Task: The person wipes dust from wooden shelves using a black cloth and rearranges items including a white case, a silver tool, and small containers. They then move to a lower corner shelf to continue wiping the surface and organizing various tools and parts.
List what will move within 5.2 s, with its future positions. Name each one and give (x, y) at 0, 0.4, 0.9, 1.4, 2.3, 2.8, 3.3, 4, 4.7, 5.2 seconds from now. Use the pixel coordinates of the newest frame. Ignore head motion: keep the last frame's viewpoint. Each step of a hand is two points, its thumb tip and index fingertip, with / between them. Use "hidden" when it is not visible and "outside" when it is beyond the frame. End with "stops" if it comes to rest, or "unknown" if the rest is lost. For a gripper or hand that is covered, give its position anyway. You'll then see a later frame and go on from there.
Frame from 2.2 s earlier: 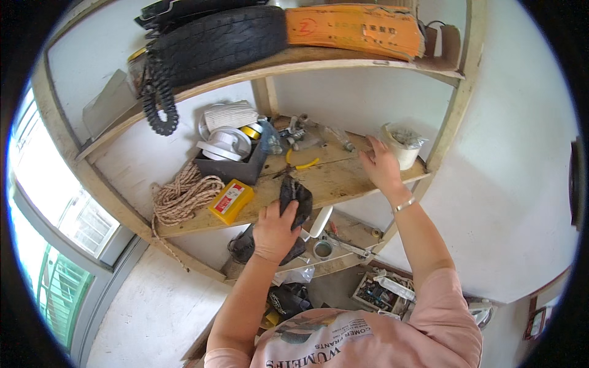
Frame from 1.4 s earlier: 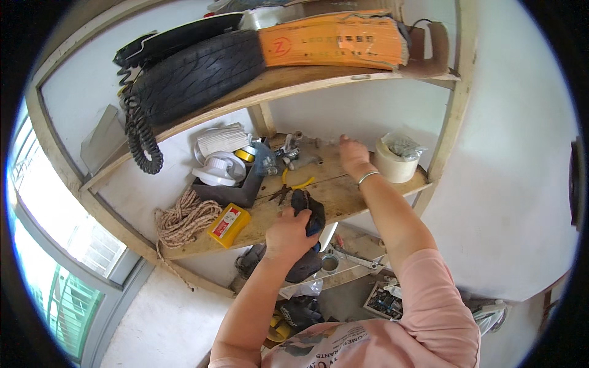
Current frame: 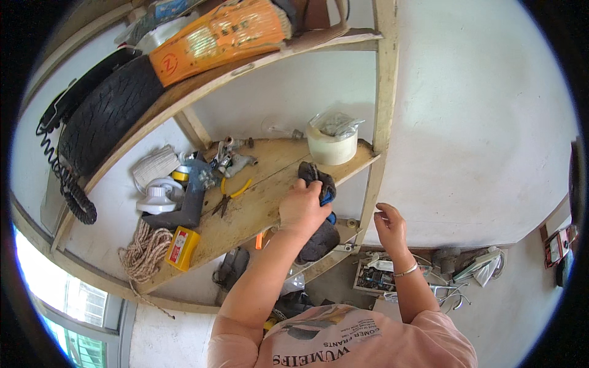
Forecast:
black and blue cloth: (318, 204) (363, 208) (423, 77) (384, 159) (350, 252) (363, 274) (363, 306) (338, 253) (332, 244) (353, 229)
white oblong case base: (289, 229) (289, 229) (289, 229) (289, 229) (289, 229) (289, 229) (310, 234) (340, 240) (318, 275) (332, 258)
white oblong case lid: (290, 228) (290, 228) (290, 228) (290, 228) (290, 228) (290, 228) (311, 232) (343, 239) (321, 275) (337, 259)
left hand: (326, 204)/(318, 185) (365, 215)/(365, 189) (313, 221)/(307, 196) (292, 223)/(280, 195) (276, 292)/(275, 279) (286, 272)/(282, 263) (294, 242)/(282, 228) (324, 263)/(322, 256) (321, 286)/(313, 265) (327, 281)/(321, 259)
right hand: (377, 215)/(377, 206) (375, 217)/(378, 198) (424, 83)/(435, 55) (394, 170)/(385, 148) (347, 254)/(343, 238) (374, 260)/(368, 263) (371, 297)/(367, 298) (332, 280)/(334, 257) (331, 270)/(333, 251) (349, 249)/(363, 228)

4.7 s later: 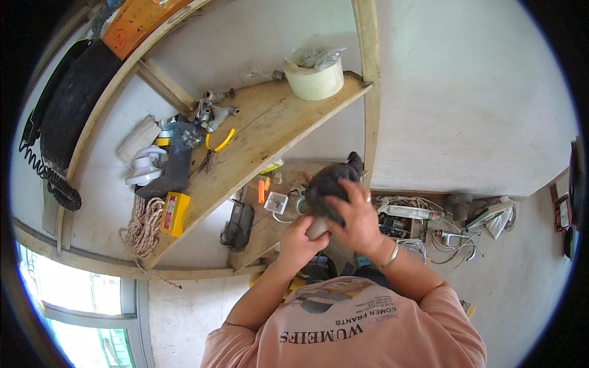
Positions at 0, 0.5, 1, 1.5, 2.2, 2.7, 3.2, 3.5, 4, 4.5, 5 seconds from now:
black and blue cloth: (331, 187) (352, 169) (378, 158) (369, 161) (343, 172) (322, 164) (288, 199) (276, 142) (265, 130) stops
white oblong case base: (319, 224) (330, 210) (341, 214) (339, 202) (310, 199) (281, 214) (232, 210) (215, 211) (191, 230) (206, 234) (216, 242)
white oblong case lid: (322, 224) (336, 211) (346, 215) (345, 203) (316, 200) (285, 213) (237, 208) (216, 208) (190, 225) (195, 210) (209, 217)
silver pen-shaped tool: hidden hidden hidden hidden hidden hidden hidden hidden hidden (224, 213) (241, 218)
left hand: (324, 235)/(315, 213) (328, 229)/(321, 205) (327, 222)/(329, 211) (322, 211)/(330, 201) (317, 204)/(315, 187) (321, 226)/(294, 190) (261, 211)/(254, 185) (213, 207)/(234, 185) (228, 218)/(223, 198) (240, 220)/(230, 201) (257, 225)/(246, 203)
right hand: (332, 217)/(332, 195) (349, 192)/(363, 167) (369, 159)/(372, 149) (361, 160)/(357, 154) (327, 194)/(339, 168) (302, 180)/(312, 158) (278, 221)/(281, 199) (266, 143)/(265, 108) (248, 228)/(239, 192) (256, 209)/(256, 189) (262, 197)/(268, 189)

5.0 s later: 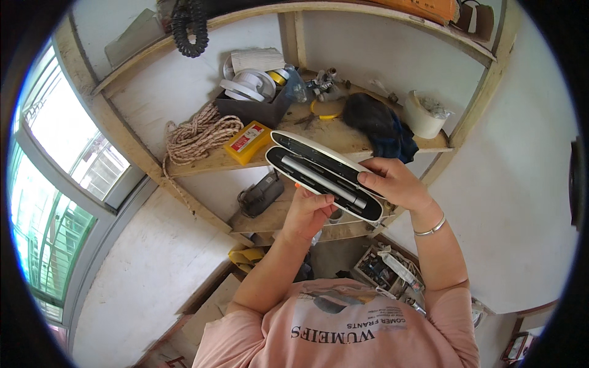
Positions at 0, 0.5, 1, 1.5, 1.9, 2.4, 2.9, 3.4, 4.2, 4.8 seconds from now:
white oblong case base: (324, 185) (333, 200) (334, 203) (330, 205) (331, 204) (330, 205) (329, 205) (302, 215) (231, 254) (223, 263)
white oblong case lid: (328, 161) (349, 176) (355, 178) (350, 179) (350, 180) (346, 182) (346, 183) (310, 188) (224, 227) (213, 232)
silver pen-shaped tool: (322, 182) (332, 198) (335, 202) (331, 205) (331, 204) (329, 202) (329, 203) (302, 215) (232, 253) (224, 262)
left hand: (335, 195)/(333, 173) (345, 216)/(343, 187) (347, 221)/(345, 195) (345, 216)/(341, 196) (345, 213)/(343, 195) (331, 199)/(335, 186) (321, 203)/(338, 187) (320, 239)/(318, 204) (253, 265)/(239, 237) (244, 272)/(228, 243)
right hand: (358, 175)/(355, 174) (376, 187)/(369, 192) (385, 189)/(374, 194) (383, 194)/(370, 191) (382, 192)/(369, 195) (376, 193)/(366, 198) (375, 195)/(366, 196) (352, 197)/(341, 194) (263, 211)/(257, 217) (251, 216)/(245, 225)

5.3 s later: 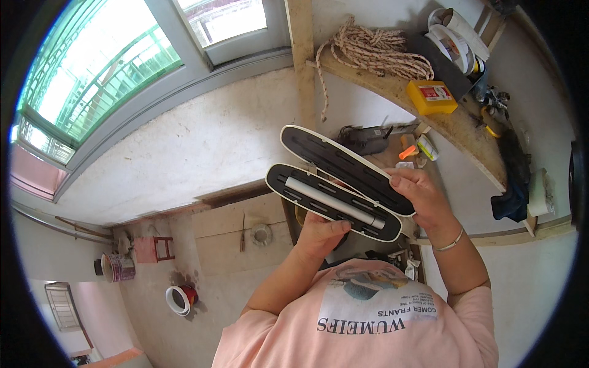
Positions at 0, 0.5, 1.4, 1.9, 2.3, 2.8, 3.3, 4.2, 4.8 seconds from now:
white oblong case base: (333, 203) (331, 201) (365, 200) (393, 200) (424, 200) (448, 191) (446, 189) (424, 232) (424, 217)
white oblong case lid: (349, 170) (343, 171) (379, 173) (434, 165) (490, 149) (490, 132) (497, 139) stops
silver pen-shaped tool: (333, 202) (330, 200) (364, 198) (393, 198) (424, 199) (447, 189) (446, 176) (429, 231) (448, 220)
left hand: (350, 227)/(346, 187) (348, 224)/(343, 183) (378, 225)/(379, 188) (399, 224)/(407, 183) (427, 227)/(439, 187) (454, 212)/(456, 176) (456, 214)/(460, 193) (423, 261)/(436, 239) (423, 242)/(436, 225)
right hand: (392, 180)/(375, 177) (383, 182)/(369, 176) (418, 195)/(404, 182) (457, 191)/(442, 188) (502, 163)/(497, 164) (503, 147)/(506, 139) (460, 180)/(458, 166) (441, 195)/(443, 189) (464, 188)/(457, 181)

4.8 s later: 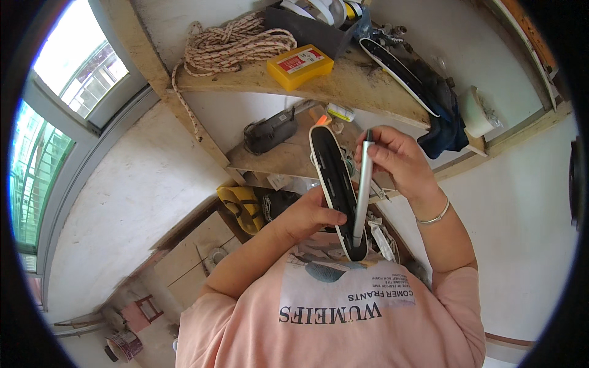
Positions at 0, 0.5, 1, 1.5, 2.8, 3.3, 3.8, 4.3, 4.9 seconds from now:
white oblong case base: (338, 193) (344, 188) (346, 193) (348, 197) (347, 202) (343, 199) (344, 199) (349, 197) (336, 189)
silver pen-shaped tool: (364, 189) (370, 189) (380, 201) (373, 205) (385, 180) (370, 188) (357, 199) (350, 198) (336, 189)
left hand: (345, 221)/(359, 194) (350, 223)/(366, 191) (354, 233)/(369, 194) (357, 237)/(370, 207) (360, 221)/(370, 203) (317, 168)/(369, 194) (318, 170)/(369, 194) (359, 214)/(370, 204) (348, 194)/(353, 185)
right hand: (369, 148)/(360, 143) (382, 156)/(373, 138) (389, 188)/(388, 145) (380, 183)/(380, 149) (404, 148)/(401, 132) (376, 161)/(384, 131) (354, 179)/(364, 140) (356, 173)/(371, 138) (391, 123)/(403, 99)

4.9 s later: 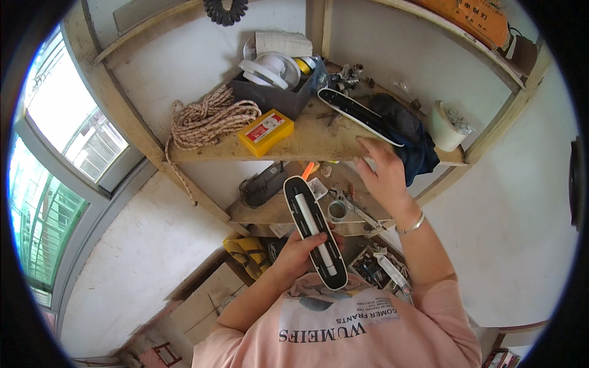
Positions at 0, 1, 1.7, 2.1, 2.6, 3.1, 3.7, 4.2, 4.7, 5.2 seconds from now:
black and blue cloth: (410, 136) (410, 136) (410, 136) (410, 136) (410, 136) (410, 136) (410, 136) (410, 136) (400, 143) (404, 171)
white oblong case base: (315, 233) (308, 221) (323, 221) (327, 221) (321, 218) (319, 222) (319, 217) (320, 202) (317, 160) (358, 179)
white oblong case lid: (361, 116) (361, 123) (367, 198) (341, 203) (328, 211) (320, 219) (319, 215) (320, 199) (318, 157) (358, 175)
silver pen-shaped tool: (315, 233) (306, 219) (323, 218) (327, 220) hidden hidden hidden hidden hidden hidden
left hand: (326, 236)/(331, 226) (313, 216)/(320, 206) (337, 226)/(339, 207) (328, 213)/(335, 213) (322, 217)/(345, 214) (317, 208)/(299, 175) (274, 188)/(280, 168) (270, 202)/(282, 195) (281, 179)/(285, 167) (345, 200)/(334, 172)
right hand: (355, 164)/(362, 139) (356, 131)/(362, 115) (367, 216)/(365, 181) (346, 230)/(351, 193) (334, 244)/(336, 203) (336, 255)/(332, 212) (363, 247)/(352, 230) (388, 183)/(391, 153) (404, 129)/(407, 115) (402, 161)/(403, 141)

